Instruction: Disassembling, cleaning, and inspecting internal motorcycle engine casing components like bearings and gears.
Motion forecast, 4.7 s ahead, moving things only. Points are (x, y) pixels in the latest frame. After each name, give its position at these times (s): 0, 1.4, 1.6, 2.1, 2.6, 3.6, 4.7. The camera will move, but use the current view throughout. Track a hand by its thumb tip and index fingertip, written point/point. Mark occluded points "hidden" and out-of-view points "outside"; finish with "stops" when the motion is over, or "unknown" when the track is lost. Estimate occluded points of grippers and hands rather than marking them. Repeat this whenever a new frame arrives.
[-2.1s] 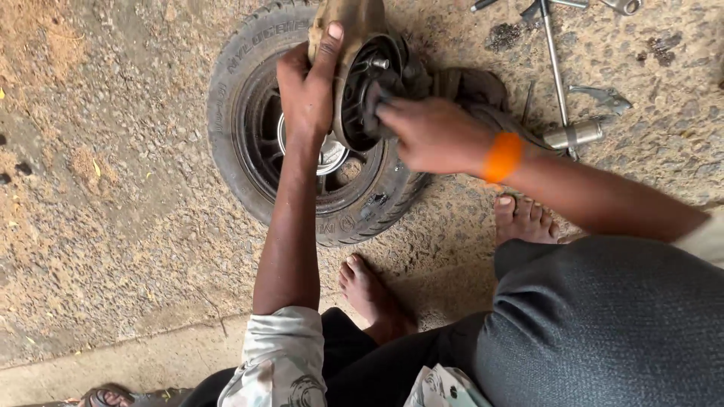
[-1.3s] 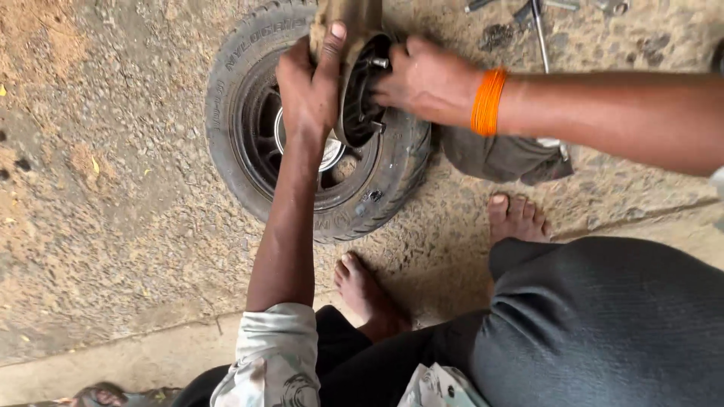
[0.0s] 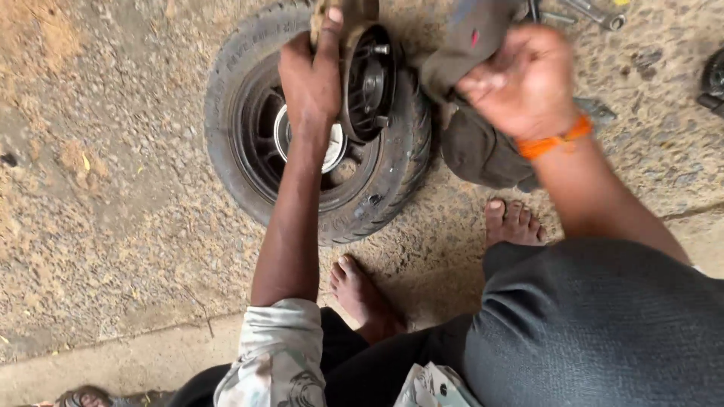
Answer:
round metal gearbox casing: (362, 70) (412, 47) (464, 48) (470, 21) stops
dark grey-brown rag: (481, 113) (475, 169) (475, 169) (475, 169) (522, 177) (503, 132) (493, 128)
left hand: (331, 17)/(331, 65) outside/(380, 25) outside (456, 77)/(414, 68) (548, 154)/(562, 120) (332, 82)/(313, 78) (484, 149)/(484, 106)
right hand: (493, 36)/(474, 41) (517, 70)/(489, 74) (528, 81)/(518, 86) (547, 30)/outside (559, 144)/(554, 158) (493, 200)/(490, 173) (500, 143)/(496, 127)

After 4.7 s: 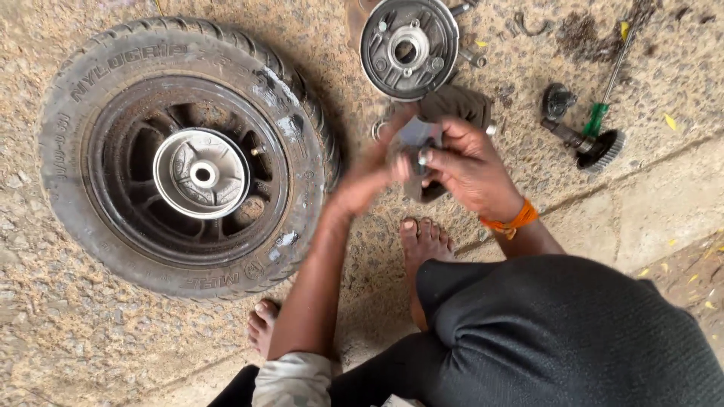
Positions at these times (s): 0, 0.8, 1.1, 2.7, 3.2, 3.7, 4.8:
dark grey-brown rag: (439, 133) (404, 130) (398, 126) hidden hidden (278, 226) (300, 222)
black rubber oil seal ring: hidden hidden hidden hidden hidden (79, 45) (53, 162)
left hand: (408, 166)/(401, 130) (407, 149)/(406, 114) (412, 142)/(394, 111) unknown
right hand: (426, 157)/(421, 143) (418, 137)/(414, 126) (415, 134)/(405, 130) unknown

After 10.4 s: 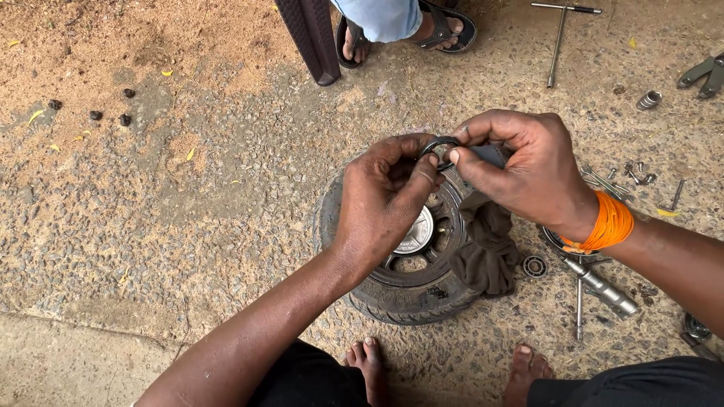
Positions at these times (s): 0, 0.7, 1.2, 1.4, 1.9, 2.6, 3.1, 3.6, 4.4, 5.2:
dark grey-brown rag: (486, 240) (486, 246) (485, 244) (483, 245) (479, 243) (481, 247) (475, 240) (477, 248) (494, 257) (494, 249)
black rubber oil seal ring: (442, 153) (439, 161) (437, 159) (437, 159) (438, 156) (437, 152) (438, 137) (436, 149) (409, 113) (399, 147)
left hand: (430, 160)/(432, 146) (436, 165)/(441, 155) (435, 163)/(440, 155) (435, 163)/(439, 155) (431, 166)/(436, 151) (423, 155)/(420, 148) (418, 152)/(411, 121) (410, 139)/(408, 126) (391, 132)/(384, 108) (410, 145)/(392, 85)
right hand: (458, 156)/(458, 143) (450, 170)/(453, 161) (450, 170)/(451, 158) (449, 169)/(449, 158) (449, 164)/(449, 152) (466, 146)/(450, 141) (467, 136)/(451, 121) (446, 167)/(433, 121) (446, 124)/(424, 117) (444, 142)/(455, 113)

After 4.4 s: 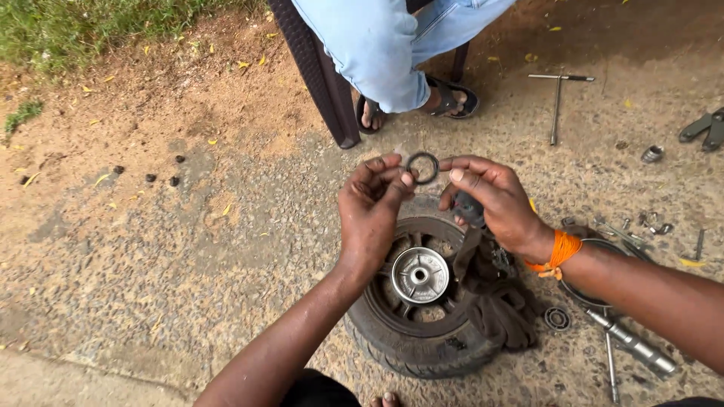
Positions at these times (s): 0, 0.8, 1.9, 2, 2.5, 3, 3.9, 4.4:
dark grey-brown rag: (492, 288) (488, 280) (481, 293) (480, 296) (501, 305) (508, 315) (698, 304) (698, 339)
black rubber oil seal ring: (422, 168) (412, 195) hidden hidden (500, 235) (467, 226) (488, 226) (488, 226)
left hand: (407, 183)/(402, 165) (422, 193)/(409, 147) (430, 239)/(426, 237) (427, 245)/(426, 240) (458, 270)/(448, 273) (443, 321)/(417, 309) (528, 306)/(538, 302) (626, 240)/(625, 220)
right hand: (453, 178)/(435, 172) (452, 194)/(461, 170) unknown

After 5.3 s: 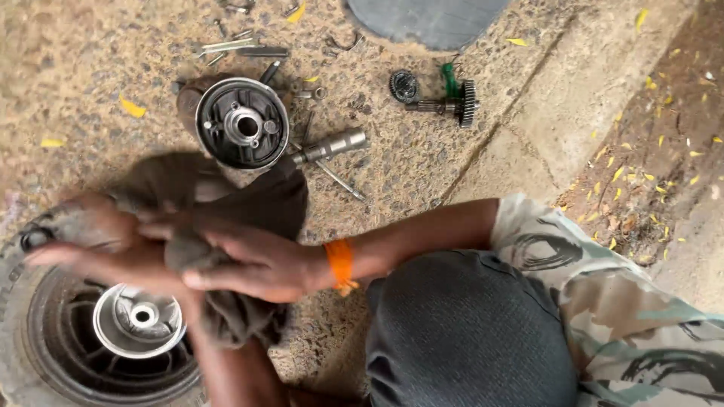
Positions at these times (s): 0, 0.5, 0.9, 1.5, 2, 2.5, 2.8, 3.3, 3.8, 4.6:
dark grey-brown rag: (232, 232) (223, 227) (264, 280) (298, 237) (320, 210) (307, 225) (270, 148) (280, 257) (263, 245) (167, 186)
steel shaft with large gear: (455, 105) (455, 105) (457, 93) (407, 126) (311, 167) (321, 205) (312, 132) (321, 161) (336, 165) (351, 117)
left hand: (187, 221)/(206, 167) (160, 209)/(160, 177) (233, 249)/(242, 218) unknown
right hand: (198, 276)/(166, 214) (273, 254)/(242, 217) (463, 111)/(481, 61) (404, 119)/(416, 98) (295, 187)/(313, 147) (322, 239)/(272, 176) (289, 161)/(291, 147) (284, 202)/(255, 134) (291, 199)/(259, 128) (336, 92)/(306, 95)

